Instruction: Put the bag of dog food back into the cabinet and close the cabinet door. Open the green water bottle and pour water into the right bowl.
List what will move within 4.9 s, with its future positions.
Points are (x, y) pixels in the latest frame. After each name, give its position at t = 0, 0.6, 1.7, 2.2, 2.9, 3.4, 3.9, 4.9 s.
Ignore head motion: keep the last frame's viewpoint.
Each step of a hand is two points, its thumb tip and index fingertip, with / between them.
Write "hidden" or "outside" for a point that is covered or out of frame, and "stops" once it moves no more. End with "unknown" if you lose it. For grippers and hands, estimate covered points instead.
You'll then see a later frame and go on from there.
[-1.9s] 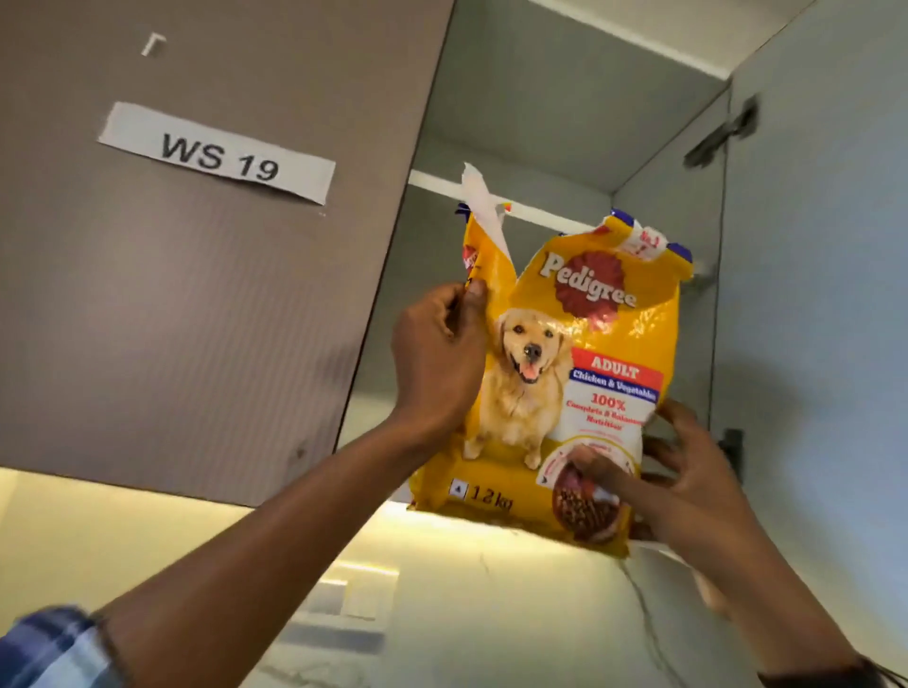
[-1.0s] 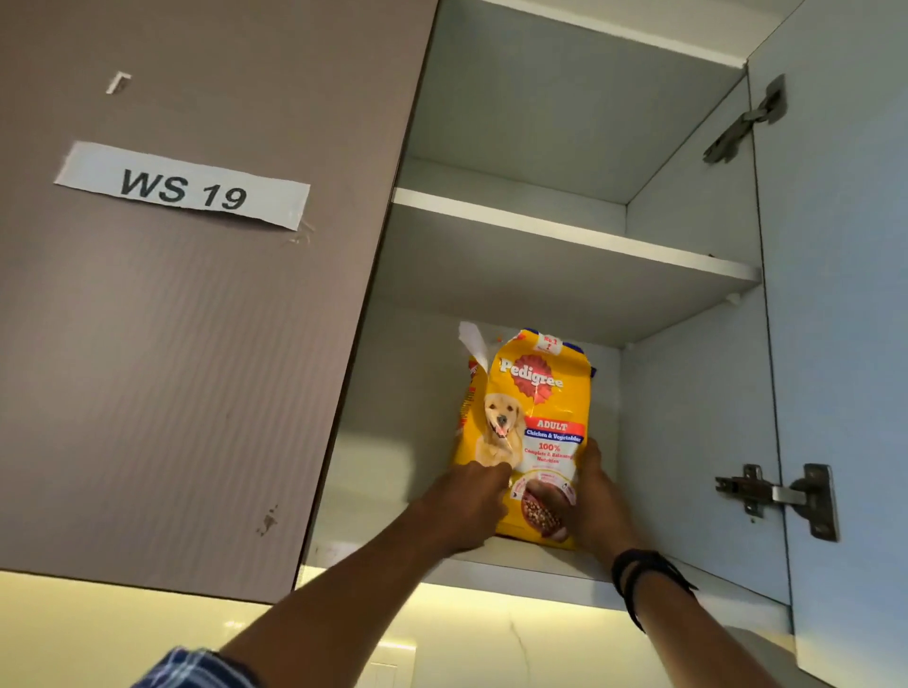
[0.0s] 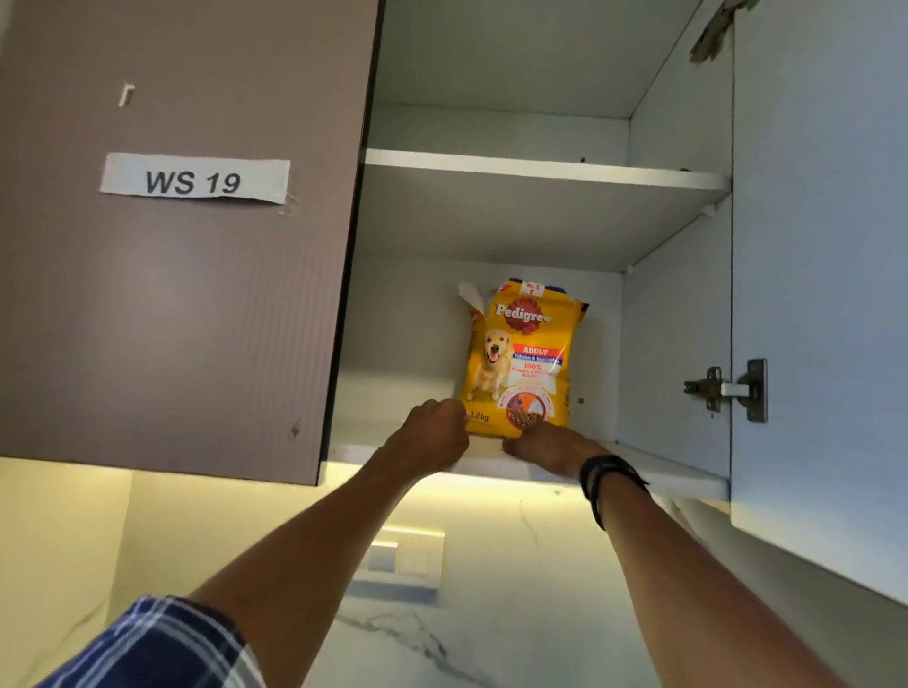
yellow Pedigree dog food bag: (521, 362) (462, 354) hidden hidden hidden hidden hidden hidden
brown cabinet door with paper sheet: (830, 270) outside (547, 167) (563, 247) (567, 292) (542, 486) hidden hidden
left hand: (458, 424)/(455, 430) (625, 564)/(627, 452) (420, 446)/(418, 336) (411, 444)/(397, 365) (413, 496)/(392, 418) outside outside outside
right hand: (504, 441)/(511, 433) outside (481, 440)/(527, 364) (475, 451)/(493, 395) (478, 524)/(495, 461) outside outside outside

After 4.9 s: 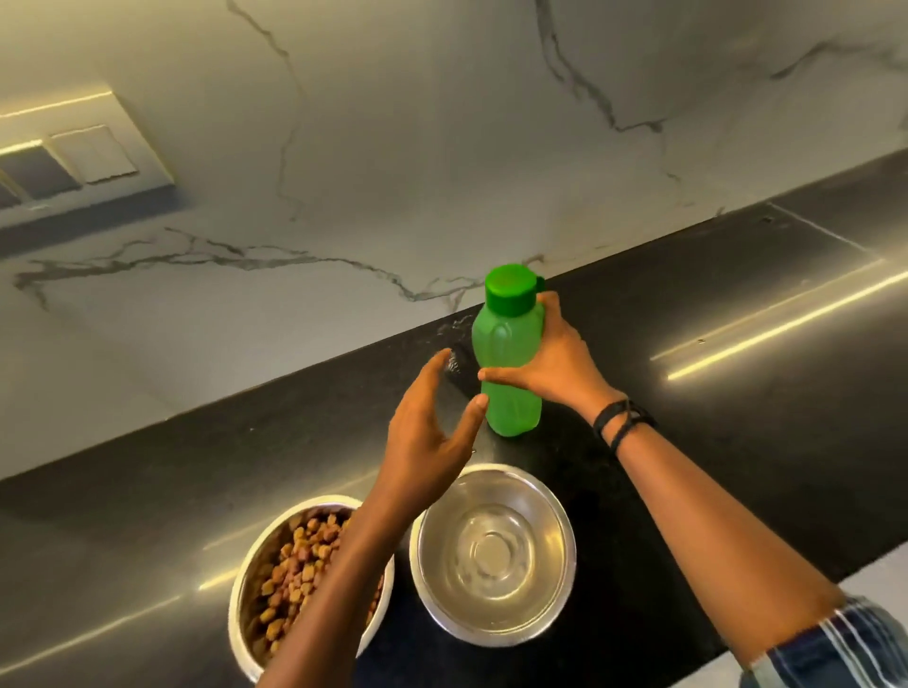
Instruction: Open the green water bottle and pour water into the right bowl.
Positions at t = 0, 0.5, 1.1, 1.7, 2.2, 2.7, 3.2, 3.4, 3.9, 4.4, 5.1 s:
green plastic water bottle: (509, 362) (540, 376) (514, 356) (522, 365) (518, 375) (522, 379) (531, 370) (529, 371) (524, 377) (498, 416) (495, 451)
green bottle cap: (511, 288) (534, 288) (540, 285) (528, 298) (528, 294) (533, 298) (530, 294) (531, 293) (467, 237) (342, 418) (346, 474)
left hand: (489, 400)/(450, 346) (568, 276)/(525, 206) (564, 292)/(567, 259) (491, 262)/(481, 264) (548, 309)/(528, 263) (527, 257)/(522, 260) (523, 311)/(504, 262) (544, 318)/(538, 254) (497, 213)/(459, 266) (330, 377)/(362, 407) (337, 430)/(365, 452)
right hand: (480, 373)/(525, 306) (490, 387)/(535, 314) (491, 385)/(541, 312) (490, 382)/(541, 316) (489, 385)/(541, 312) (490, 383)/(544, 310) (490, 384)/(546, 307) (490, 384)/(543, 309) (489, 389)/(543, 315) (511, 407)/(539, 316) (512, 413)/(544, 341)

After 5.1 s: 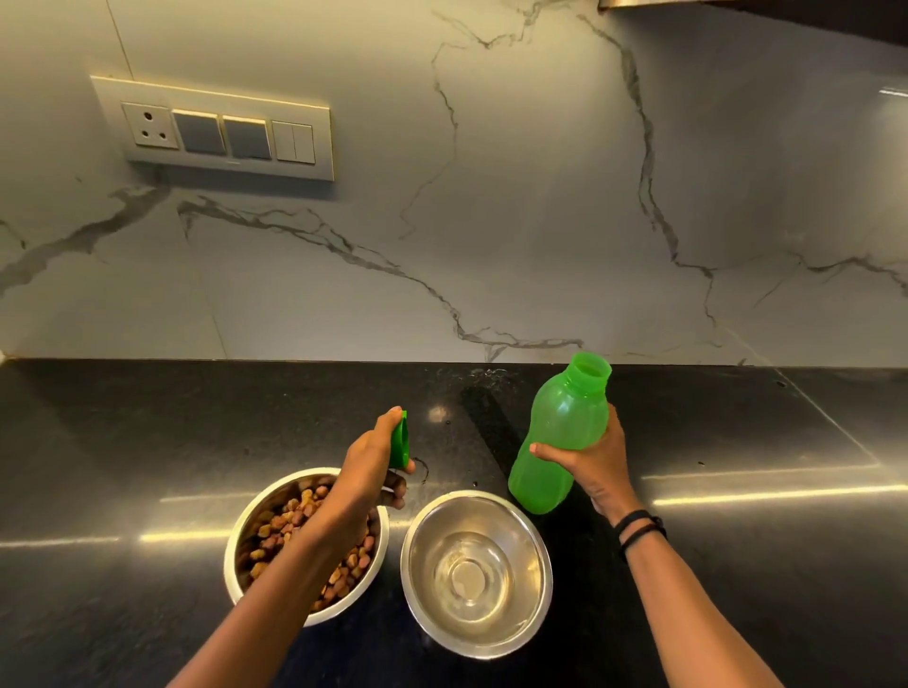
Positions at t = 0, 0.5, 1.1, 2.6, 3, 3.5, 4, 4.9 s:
green plastic water bottle: (562, 437) (604, 494) (603, 551) (604, 566) (609, 567) (617, 574) (618, 581) (620, 588)
green bottle cap: (400, 440) (401, 474) (396, 483) (396, 494) (398, 496) (403, 497) (401, 505) (401, 505)
left hand: (393, 407)/(401, 438) (396, 440)/(408, 462) (392, 454)/(405, 475) (391, 465)/(405, 491) (394, 469)/(408, 496) stops
right hand: (531, 455)/(575, 405) (568, 527)/(601, 419) (584, 601)/(572, 467) (595, 619)/(553, 486) (601, 621)/(558, 488) (610, 627)/(565, 493) (608, 633)/(564, 499) (612, 642)/(564, 504)

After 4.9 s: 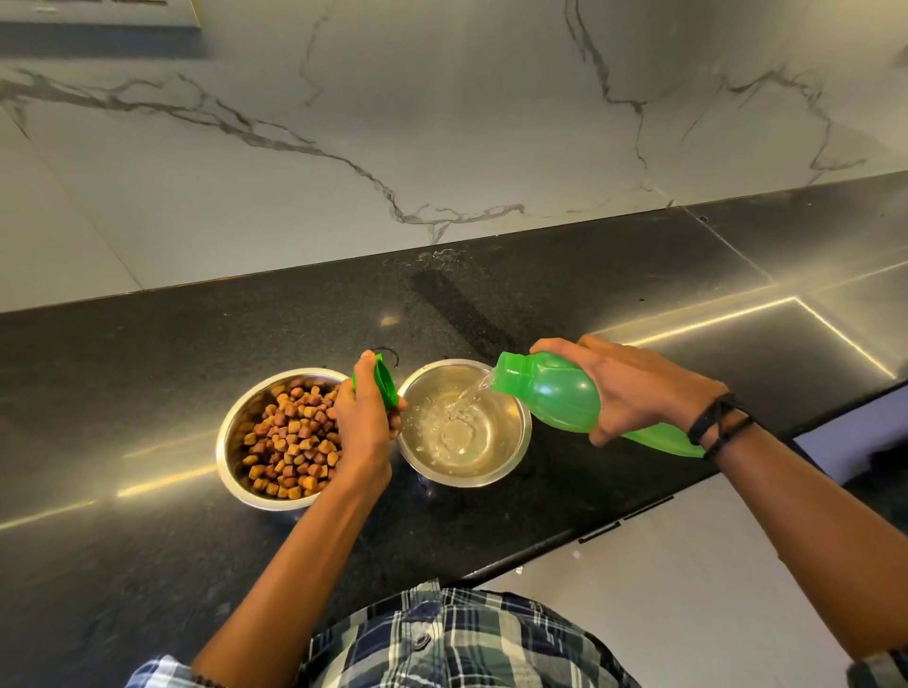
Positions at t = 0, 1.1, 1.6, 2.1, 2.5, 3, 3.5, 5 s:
green plastic water bottle: (590, 401) (593, 405) (593, 405) (594, 407) (594, 407) (596, 407) (595, 405) (455, 236)
green bottle cap: (382, 382) (382, 382) (383, 380) (385, 380) (384, 379) (387, 381) (394, 375) (460, 141)
left hand: (366, 355)/(385, 378) (367, 355)/(388, 376) (368, 353)/(389, 376) (368, 354)/(391, 376) (368, 353)/(392, 375) (371, 352)/(393, 377) (372, 346)/(398, 373) (474, 142)/(437, 156)
right hand: (588, 444)/(534, 346) (597, 447)/(535, 351) (598, 446)/(535, 353) (599, 449)/(533, 356) (601, 451)/(533, 357) (603, 452)/(535, 358) (601, 448)/(535, 355) (423, 250)/(465, 193)

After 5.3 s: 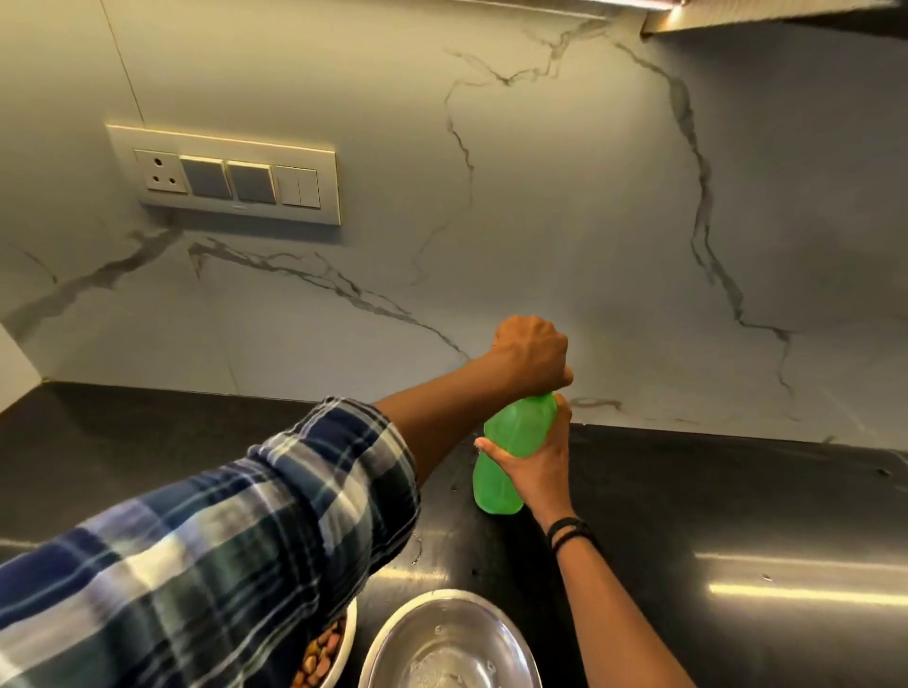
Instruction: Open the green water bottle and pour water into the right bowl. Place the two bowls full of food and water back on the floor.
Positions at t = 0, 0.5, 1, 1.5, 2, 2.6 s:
green plastic water bottle: (512, 443) (513, 445) (512, 444) (515, 422) stops
steel bowl of kibble: (318, 651) (318, 651) (318, 651) (318, 651) (318, 651) (273, 635)
steel water bowl: (450, 662) (450, 662) (450, 662) (450, 662) (450, 662) outside
left hand: (566, 360)/(534, 358) (530, 380)/(552, 348) (547, 410)/(571, 350) (411, 505)/(390, 436) (230, 668)/(182, 600) outside/(208, 667)
right hand: (473, 443)/(540, 390) (476, 442)/(544, 391) (476, 440)/(543, 390) (480, 417)/(554, 376) (489, 598)/(542, 565) outside

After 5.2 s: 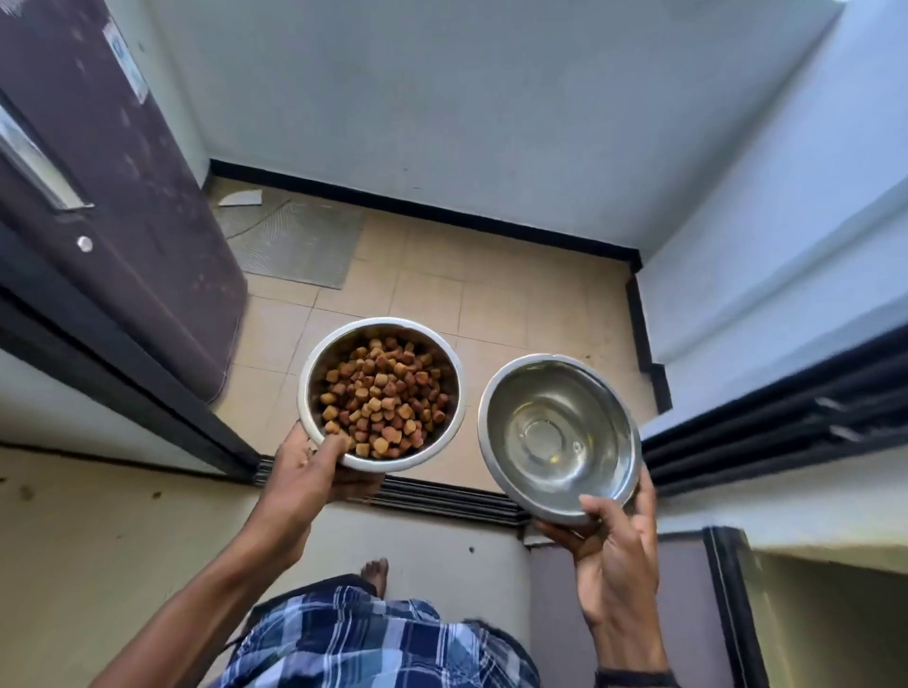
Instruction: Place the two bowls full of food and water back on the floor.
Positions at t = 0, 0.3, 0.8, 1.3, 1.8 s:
steel bowl of kibble: (382, 394) (390, 305) (416, 261) (414, 325) (403, 355)
steel water bowl: (559, 438) (536, 325) (504, 274) (467, 339) (456, 363)
left hand: (344, 440)/(350, 418) (361, 339)/(362, 322) (400, 278)/(397, 271) (403, 338)/(402, 328) (394, 366)/(392, 358)
right hand: (574, 506)/(620, 445) (551, 370)/(583, 329) (515, 302)/(537, 273) (473, 355)/(486, 339) (462, 376)/(472, 362)

